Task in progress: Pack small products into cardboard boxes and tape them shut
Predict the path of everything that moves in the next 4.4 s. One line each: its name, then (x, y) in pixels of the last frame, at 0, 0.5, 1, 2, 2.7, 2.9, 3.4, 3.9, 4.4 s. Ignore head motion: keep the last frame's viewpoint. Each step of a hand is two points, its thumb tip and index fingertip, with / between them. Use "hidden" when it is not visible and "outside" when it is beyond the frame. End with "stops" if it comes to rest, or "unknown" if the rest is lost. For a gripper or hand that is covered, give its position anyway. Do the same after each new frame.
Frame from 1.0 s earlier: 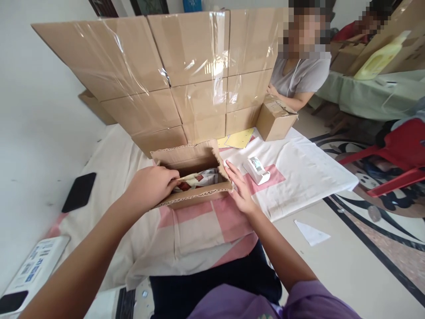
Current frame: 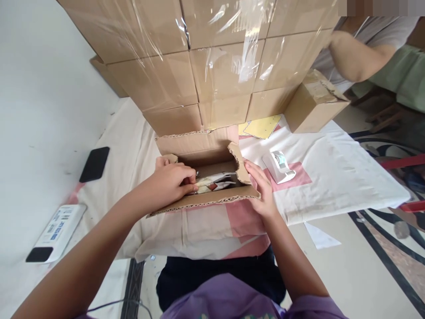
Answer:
white and red snack bag: (212, 183) (211, 176) (202, 164) hidden hidden hidden hidden hidden hidden
strip of clear tape: hidden hidden hidden hidden hidden hidden hidden (295, 171) (291, 188)
left hand: (200, 184)/(189, 191) (190, 170)/(193, 174) (166, 185)/(168, 189) (169, 174)/(183, 171) (220, 209)/(232, 212) (281, 200)/(299, 190) (283, 181)/(283, 153) (287, 179)/(283, 152) (283, 180)/(282, 152)
right hand: (244, 189)/(244, 165) (242, 185)/(242, 164) (243, 177)/(238, 167) (250, 172)/(237, 169) (314, 177)/(307, 186) (312, 169)/(301, 174) (289, 163)/(286, 171) (290, 175)/(314, 178) (286, 192)/(298, 199)

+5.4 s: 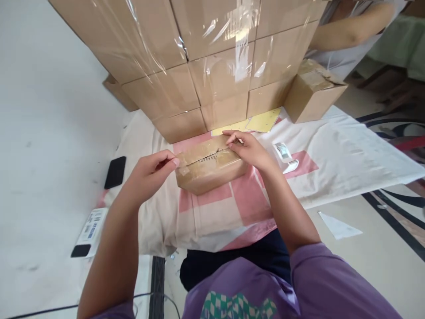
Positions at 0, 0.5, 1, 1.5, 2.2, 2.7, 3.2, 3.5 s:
long brown cardboard box: (211, 165) (211, 165) (210, 164) (215, 177) (332, 113) (324, 106) (326, 109) (326, 109)
strip of clear tape: (203, 153) (208, 156) (209, 156) (215, 171) hidden hidden hidden hidden
left hand: (177, 161)/(173, 172) (188, 166)/(178, 171) (183, 156)/(180, 151) (179, 152)/(188, 157) (217, 165)/(215, 167) (215, 166)/(215, 173) (177, 155)/(178, 158) (147, 110)/(149, 111)
right hand: (228, 144)/(227, 146) (230, 145)/(228, 146) (234, 149)/(230, 144) (242, 192)/(245, 150) (327, 136)/(377, 124) (318, 123)/(376, 106) (195, 149)/(196, 147) (155, 161)/(159, 162)

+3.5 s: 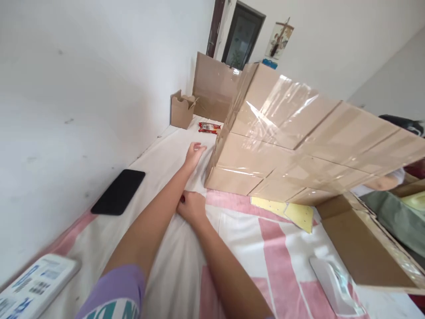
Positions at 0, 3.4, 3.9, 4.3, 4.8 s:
brown cardboard box with notched flaps: (183, 110) (263, 259) (247, 267) (232, 255) (257, 262)
right hand: (179, 201)/(181, 204) (255, 318)/(259, 312) outside/(274, 245) (260, 305)/(278, 241) outside/(315, 261)

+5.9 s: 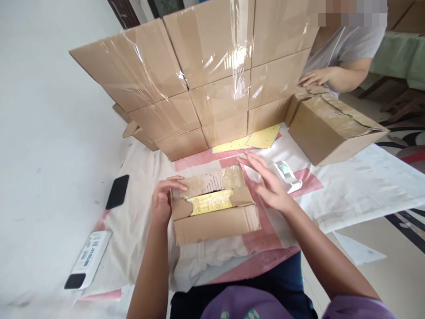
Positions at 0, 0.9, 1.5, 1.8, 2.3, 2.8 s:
brown cardboard box with notched flaps: (211, 204) (201, 190) stops
strip of clear tape: hidden hidden hidden hidden (307, 197) (271, 209)
left hand: (167, 193)/(179, 188) (233, 218)/(237, 216) (299, 189)/(289, 161) (298, 189)/(289, 161) (296, 186)/(287, 160) (263, 213)/(268, 214)
right hand: (248, 183)/(245, 155) (286, 177)/(290, 175) (295, 172)/(294, 180) (290, 175)/(295, 180) (313, 204)/(312, 210) (269, 203)/(274, 203)

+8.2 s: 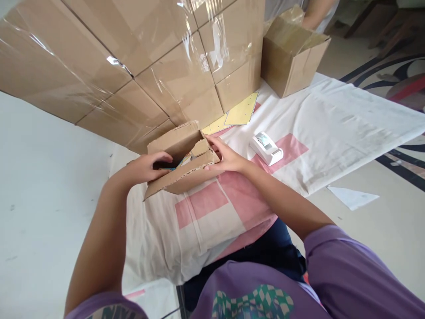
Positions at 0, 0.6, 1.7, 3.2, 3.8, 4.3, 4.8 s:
brown cardboard box with notched flaps: (292, 55) (292, 55) (288, 60) (284, 61) (244, 81) stops
brown cardboard box with old tape: (183, 161) (172, 167) (185, 169) (190, 169) (184, 166) (187, 167) (173, 174)
blue and orange snack bag: (181, 163) (184, 166) (184, 166) (184, 166) (185, 169) (184, 172) hidden
left hand: (170, 170)/(172, 162) (141, 169)/(156, 168) (166, 178)/(160, 168) (169, 177)/(163, 167) (154, 186)/(159, 167) (159, 183)/(138, 163) (151, 199)/(158, 166)
right hand: (206, 171)/(202, 133) (208, 157)/(204, 163) (288, 62)/(294, 51) (266, 53)/(272, 27) (217, 150)/(209, 145) (212, 141)/(210, 118) (216, 160)/(215, 127)

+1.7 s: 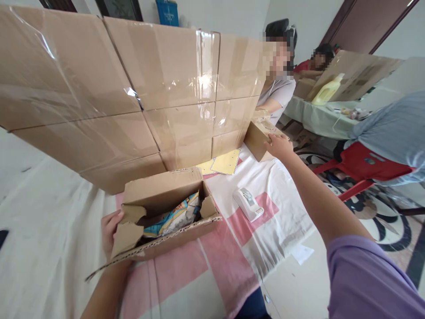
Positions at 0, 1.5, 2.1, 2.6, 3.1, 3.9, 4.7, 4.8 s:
brown cardboard box with notched flaps: (264, 139) (263, 139) (245, 151) stops
brown cardboard box with old tape: (163, 217) (171, 220) (169, 220) (172, 220) (157, 235) (162, 228) stops
blue and orange snack bag: (175, 218) (175, 218) (173, 225) (171, 230) hidden hidden hidden hidden
left hand: (126, 227)/(124, 212) (134, 227)/(130, 211) (112, 248)/(128, 213) (125, 243)/(98, 208) (103, 279)/(132, 214) unknown
right hand: (265, 141)/(268, 135) (252, 130)/(257, 118) (213, 205)/(204, 197) (212, 195)/(212, 171) (215, 220)/(219, 183) (263, 203)/(259, 201) (262, 202)/(262, 205) (266, 208)/(268, 214)

